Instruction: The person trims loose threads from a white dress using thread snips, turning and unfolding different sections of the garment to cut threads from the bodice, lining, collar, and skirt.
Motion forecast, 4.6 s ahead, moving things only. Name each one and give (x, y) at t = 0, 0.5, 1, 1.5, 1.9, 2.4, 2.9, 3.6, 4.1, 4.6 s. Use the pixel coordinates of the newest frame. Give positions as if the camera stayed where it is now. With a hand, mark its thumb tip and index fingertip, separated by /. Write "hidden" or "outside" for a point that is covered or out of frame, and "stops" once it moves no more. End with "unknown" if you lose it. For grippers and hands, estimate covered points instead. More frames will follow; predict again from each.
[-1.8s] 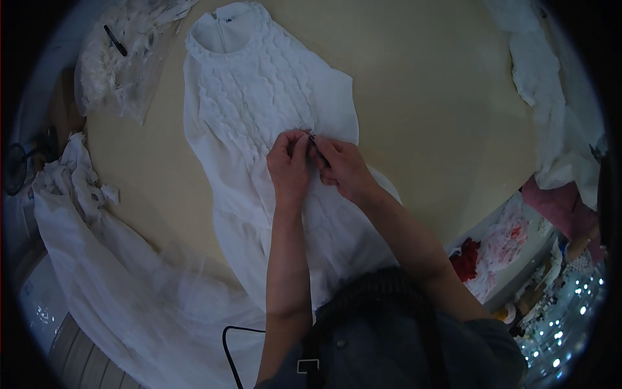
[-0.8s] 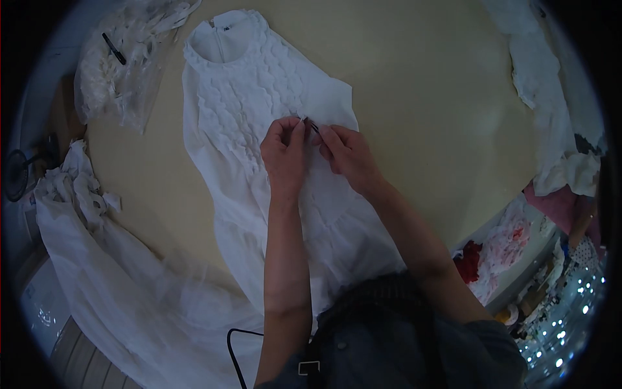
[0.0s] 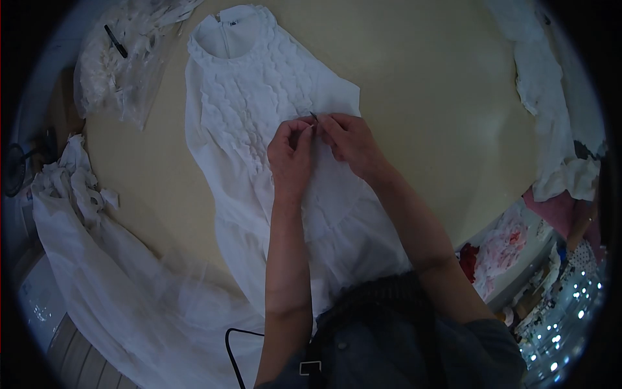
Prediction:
white ruffled dress with tulle skirt: (311, 185) (313, 182) (316, 180) (313, 181) (312, 180) (311, 181) (311, 182) (292, 204) (293, 210) (292, 212)
thread snips: (315, 120) (336, 100) (336, 99) (335, 98) (335, 98) (318, 124) (314, 119) (310, 160) (313, 158) (314, 157)
left hand: (307, 128)/(308, 125) (302, 126)/(298, 118) (310, 117)/(307, 106) (310, 118)/(305, 113) (309, 118)/(306, 117) (307, 120)/(306, 117) (307, 121)/(307, 118) (251, 186)/(246, 178) (254, 178)/(250, 169) (254, 181)/(248, 175)
right hand: (325, 116)/(322, 135) (321, 104)/(325, 102) (323, 105)/(324, 110) (323, 104)/(323, 112) (322, 105)/(322, 111) (329, 120)/(326, 142) (320, 115)/(322, 131) (299, 163)/(300, 162) stops

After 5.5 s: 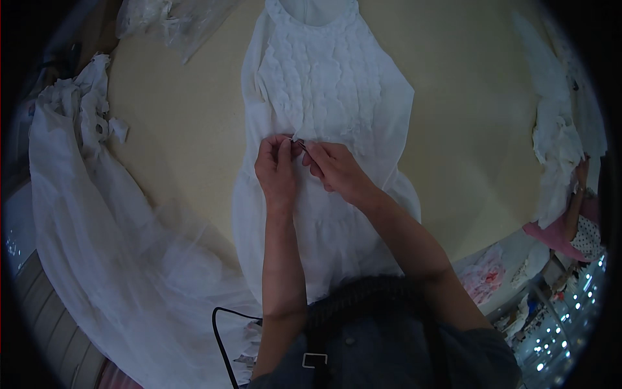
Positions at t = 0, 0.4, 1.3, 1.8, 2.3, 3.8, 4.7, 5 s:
white ruffled dress with tulle skirt: (319, 194) (316, 195) (314, 182) (311, 182) (316, 178) (317, 177) (318, 186) (319, 186)
thread snips: (303, 147) (299, 144) (298, 126) (286, 116) (319, 101) (293, 116) (323, 124) (322, 125)
left hand: (285, 141)/(288, 139) (286, 142)/(289, 141) (271, 105)/(275, 104) (272, 112)/(280, 114) (284, 106)/(283, 105) (276, 112)/(281, 112) (285, 139)/(287, 135) (295, 136)/(296, 134)
right hand: (311, 144)/(309, 168) (305, 137)/(306, 161) (306, 119)/(299, 143) (293, 110)/(289, 133) (303, 105)/(304, 104) (303, 109)/(300, 135) (310, 133)/(313, 130) (310, 133)/(312, 129)

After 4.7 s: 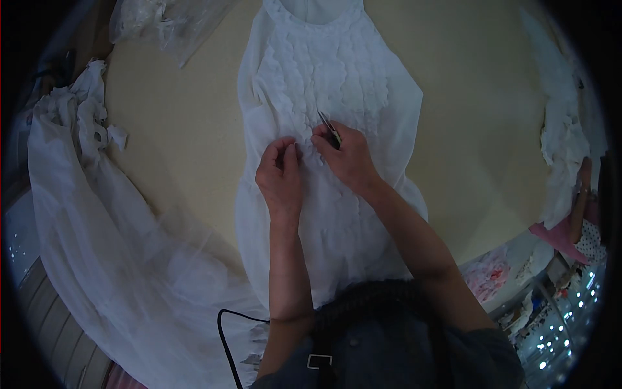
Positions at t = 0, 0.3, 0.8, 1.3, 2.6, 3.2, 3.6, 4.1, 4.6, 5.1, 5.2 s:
white ruffled dress with tulle skirt: (326, 194) (327, 195) (327, 196) (326, 199) (334, 215) (331, 221) (332, 221) (334, 212) (339, 214) stops
thread snips: (329, 129) (329, 130) (335, 126) (347, 123) (340, 168) (320, 175) (321, 174) (380, 178) (384, 201) (419, 184) (430, 161)
left hand: (290, 146)/(291, 141) (300, 143)/(302, 140) (292, 144)/(296, 143) (292, 142)/(297, 143) (306, 167)/(309, 165) (304, 168)/(307, 167) (305, 169)/(307, 168) (297, 200)/(305, 203) (326, 225)/(324, 220) (287, 197)/(283, 191) (277, 177)/(265, 167)
right hand: (316, 140)/(319, 136) (317, 140)/(318, 134) (321, 134)/(319, 135) (332, 128)/(325, 132) (347, 162)/(339, 181) (328, 169)/(326, 192) (328, 169)/(325, 192) (369, 182)/(366, 197) (374, 202)/(372, 206) (408, 174)/(407, 171) (418, 150)/(422, 142)

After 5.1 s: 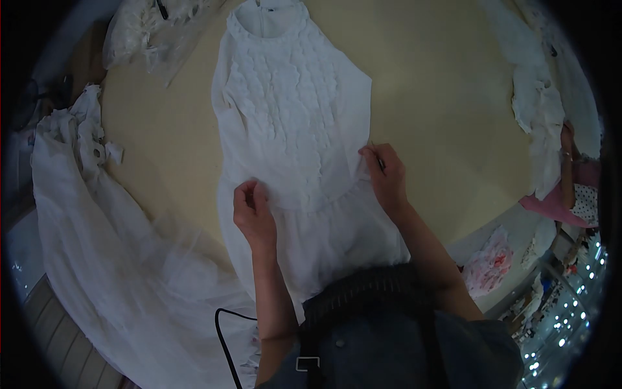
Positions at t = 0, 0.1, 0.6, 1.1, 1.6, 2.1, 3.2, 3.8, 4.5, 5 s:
white ruffled dress with tulle skirt: (309, 199) (309, 199) (303, 183) (303, 185) (309, 202) (330, 273) (372, 305) outside (311, 187) (292, 152)
thread snips: (379, 160) (384, 137) (379, 81) (390, 92) (387, 240) (499, 94) (506, 324) (555, 271) (392, 165) (387, 137)
left hand: (260, 187)/(256, 183) (248, 168)/(238, 161) (221, 133)/(225, 148) (215, 139)/(219, 142) (280, 252)/(272, 252) (148, 199)/(133, 179) (389, 283)/(382, 272) outside (231, 219)/(198, 184) (289, 209)/(278, 187)
right hand: (366, 152)/(366, 150) (371, 129)/(374, 122) (366, 83)/(373, 83) (376, 92)/(378, 93) (378, 240)/(389, 236) (467, 109)/(471, 96) (502, 324)/(495, 324) (547, 270)/(543, 272) (394, 178)/(383, 148) (387, 140)/(379, 123)

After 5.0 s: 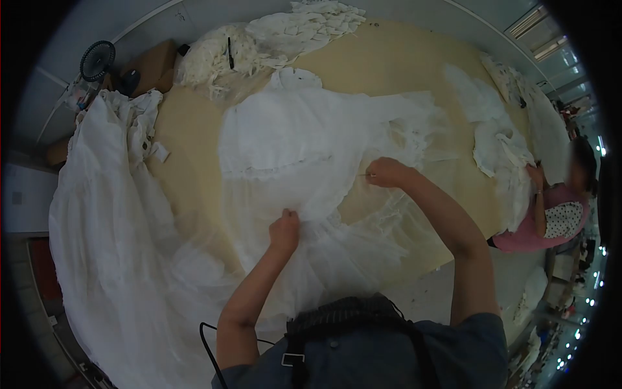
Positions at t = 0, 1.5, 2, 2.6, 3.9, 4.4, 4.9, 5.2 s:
white ruffled dress with tulle skirt: (306, 180) (331, 262) (308, 267) (297, 249) (275, 288) (289, 280) (288, 275) (291, 258)
thread snips: (370, 175) (402, 167) (342, 293) (351, 231) (417, 218) (418, 208) (389, 252) (389, 172)
left hand: (297, 224)/(292, 206) (230, 272)/(250, 247) (179, 322)/(189, 304) (158, 305)/(152, 297) (179, 323)/(176, 315) (162, 323)/(161, 312) (208, 293)/(200, 283) (253, 252)/(243, 239)
right hand: (370, 176)/(365, 166) (401, 164)/(409, 161) (344, 281)/(344, 273) (339, 234)/(341, 236) (403, 206)/(401, 203) (405, 193)/(409, 191) (376, 232)/(366, 233) (369, 172)/(370, 162)

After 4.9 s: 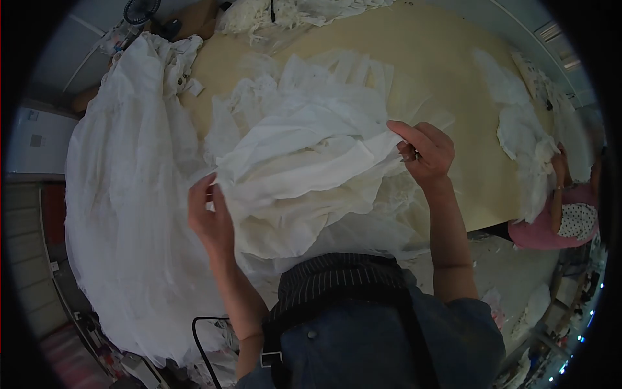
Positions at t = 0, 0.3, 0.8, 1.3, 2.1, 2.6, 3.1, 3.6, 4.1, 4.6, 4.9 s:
white ruffled dress with tulle skirt: (311, 165) (315, 164) (308, 169) (309, 173) (320, 165) (331, 162) (322, 162) stops
thread snips: (415, 153) (414, 81) (374, 187) (430, 137) (398, 73) (409, 165) (378, 137) (391, 158) (377, 172) (362, 203) (346, 217)
left hand: (222, 191)/(216, 177) (275, 166)/(268, 152) (296, 234)/(296, 225) (252, 219)/(258, 220) (190, 184)/(200, 177) (248, 203)/(241, 193) (282, 185)/(289, 186) (295, 177)/(297, 171) (262, 195)/(260, 190) (336, 202)/(339, 203) (337, 200)/(340, 203)
right hand: (403, 136)/(393, 123) (396, 79)/(397, 70) (363, 190)/(362, 187) (412, 131)/(406, 141) (385, 77)/(377, 78) (398, 160)/(392, 166) (361, 139)/(358, 141) (374, 153)/(368, 156) (365, 171)/(363, 180) (349, 203)/(351, 202) (345, 215)/(345, 209)

